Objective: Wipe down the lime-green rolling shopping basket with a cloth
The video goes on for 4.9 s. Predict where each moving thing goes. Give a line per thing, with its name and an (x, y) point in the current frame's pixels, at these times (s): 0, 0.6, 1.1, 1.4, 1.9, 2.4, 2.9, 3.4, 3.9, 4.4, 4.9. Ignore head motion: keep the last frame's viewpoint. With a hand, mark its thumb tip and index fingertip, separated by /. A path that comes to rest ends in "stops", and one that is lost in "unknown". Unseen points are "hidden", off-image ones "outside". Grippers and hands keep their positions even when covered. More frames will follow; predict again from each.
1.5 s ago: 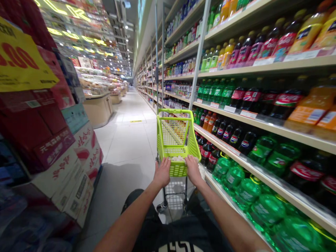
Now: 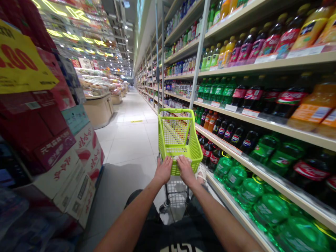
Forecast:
lime-green rolling shopping basket: (178, 141) (177, 141) (175, 144) (175, 145) (175, 144) (176, 141) (177, 140) (178, 142) (181, 149) (172, 149) (165, 152)
cream patterned cloth: (177, 159) (175, 159) (173, 160) (187, 157) (181, 160) (173, 160) (173, 160) (178, 161) (186, 168) (183, 163) (175, 160)
left hand: (168, 168)/(173, 159) (164, 170)/(169, 160) (167, 174)/(169, 161) (168, 175)/(168, 161) (166, 176)/(168, 161) (164, 174)/(168, 161) (179, 163)/(177, 156) (175, 165)/(176, 163) (188, 177)/(187, 174) (181, 164)/(182, 162) (173, 160)/(174, 157)
right hand: (184, 166)/(178, 159) (181, 169)/(173, 164) (179, 169)/(171, 163) (190, 166)/(185, 159) (186, 166)/(179, 159) (181, 168)/(175, 160) (175, 169)/(176, 154) (183, 163)/(182, 162) (197, 164)/(196, 166) (188, 167)/(187, 171) (184, 164)/(182, 162)

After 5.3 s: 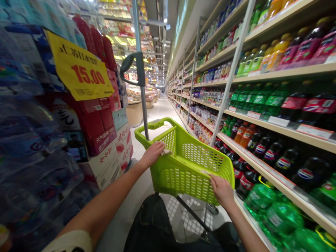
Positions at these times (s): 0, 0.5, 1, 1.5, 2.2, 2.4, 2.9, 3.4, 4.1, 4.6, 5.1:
cream patterned cloth: (164, 151) (185, 159) (186, 164) (193, 189) (184, 196) (184, 181) (180, 182) (178, 174) (168, 150) (162, 148) (169, 150)
left hand: (160, 149)/(166, 146) (178, 164)/(180, 151) (176, 160)/(178, 161) (181, 182)/(182, 172) (170, 196)/(167, 201) (173, 176)/(169, 186) (176, 174)/(179, 169) (179, 173)/(178, 165) (167, 144)/(169, 143) (164, 146)/(164, 147) (170, 149)/(169, 150)
right hand: (211, 179)/(209, 175) (199, 174)/(197, 166) (197, 157)/(195, 153) (204, 159)/(205, 152) (206, 177)/(203, 176) (200, 171)/(199, 173) (188, 175)/(188, 168) (182, 166)/(180, 164) (182, 154)/(181, 148) (198, 172)/(195, 166) (209, 179)/(206, 170)

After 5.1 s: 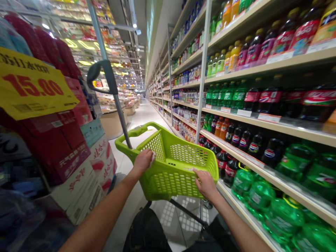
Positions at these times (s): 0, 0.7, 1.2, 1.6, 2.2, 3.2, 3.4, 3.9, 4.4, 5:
cream patterned cloth: (152, 157) (175, 166) (183, 168) (175, 164) (180, 165) (210, 171) (198, 168) (218, 168) (200, 168) (202, 168)
left hand: (154, 156)/(153, 157) (175, 165)/(173, 167) (184, 168)/(183, 169) (178, 166)/(178, 163) (179, 168)/(181, 164) (178, 171)/(180, 164) (179, 172)/(183, 165) (180, 173)/(183, 164) (179, 172)/(182, 164) (151, 164)/(154, 154)
right hand: (196, 178)/(192, 170) (203, 180)/(201, 172) (204, 180)/(201, 172) (207, 180)/(203, 170) (210, 182)/(208, 168) (212, 175)/(206, 167) (202, 175)/(195, 165) (211, 176)/(207, 165) (209, 176)/(201, 165) (206, 174)/(200, 164)

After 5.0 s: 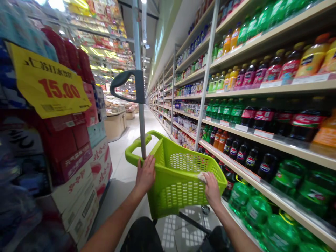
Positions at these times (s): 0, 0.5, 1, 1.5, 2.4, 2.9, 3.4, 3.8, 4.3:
lime-green rolling shopping basket: (176, 173) (177, 174) (172, 180) (174, 175) (180, 175) (178, 172) (176, 170) stops
cream patterned cloth: (203, 177) (151, 163) (136, 135) (138, 154) (148, 192) (157, 185) (170, 177) (178, 187) (192, 190)
left hand: (155, 169)/(159, 160) (132, 164)/(138, 154) (130, 168)/(140, 156) (132, 167)/(142, 156) (133, 169)/(142, 156) (134, 170)/(141, 155) (156, 181)/(163, 168) (165, 187)/(172, 175) (173, 189)/(180, 177)
right hand: (207, 183)/(201, 173) (156, 173)/(148, 163) (141, 142)/(131, 138) (144, 159)/(135, 155) (151, 195)/(143, 194) (161, 190)/(153, 186) (174, 186)/(168, 180) (182, 195)/(175, 188) (196, 196)/(189, 188)

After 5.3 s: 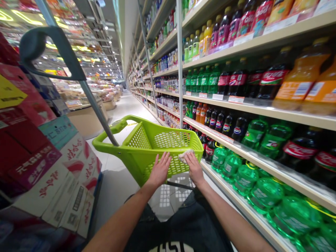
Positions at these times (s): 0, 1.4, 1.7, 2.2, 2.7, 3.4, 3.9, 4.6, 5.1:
cream patterned cloth: (185, 156) (175, 151) (172, 169) (160, 163) (146, 160) (138, 162) (126, 172) (150, 151) (164, 151)
left hand: (165, 168)/(171, 157) (155, 170)/(161, 158) (149, 172)/(155, 160) (141, 173)/(146, 161) (132, 174)/(138, 161) (117, 179)/(122, 163) (108, 181)/(111, 165) (128, 160)/(132, 148) (139, 160)/(142, 149)
right hand: (191, 165)/(184, 157) (182, 160)/(174, 152) (176, 172)/(168, 166) (166, 168)/(157, 163) (155, 163)/(146, 158) (139, 168)/(133, 166) (124, 177)/(120, 174) (156, 154)/(149, 148) (171, 155)/(165, 149)

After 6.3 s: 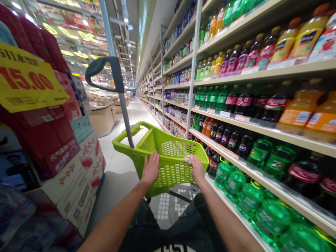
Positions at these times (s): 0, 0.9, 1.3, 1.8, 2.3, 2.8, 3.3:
lime-green rolling shopping basket: (164, 158) (165, 159) (164, 159) (165, 160) (169, 160) (174, 157) (174, 156)
cream patterned cloth: (188, 160) (168, 158) (167, 158) (162, 156) (148, 153) (160, 145) (159, 143)
left hand: (154, 169)/(158, 154) (155, 169)/(159, 155) (156, 169)/(160, 156) (129, 155)/(130, 144) (131, 155)/(139, 146) (142, 157)/(151, 146) (144, 159)/(153, 147)
right hand: (194, 166)/(188, 158) (176, 166)/(169, 156) (174, 165)/(168, 155) (167, 160)/(161, 153) (147, 161)/(140, 155) (166, 153)/(159, 146) (164, 148)/(155, 145)

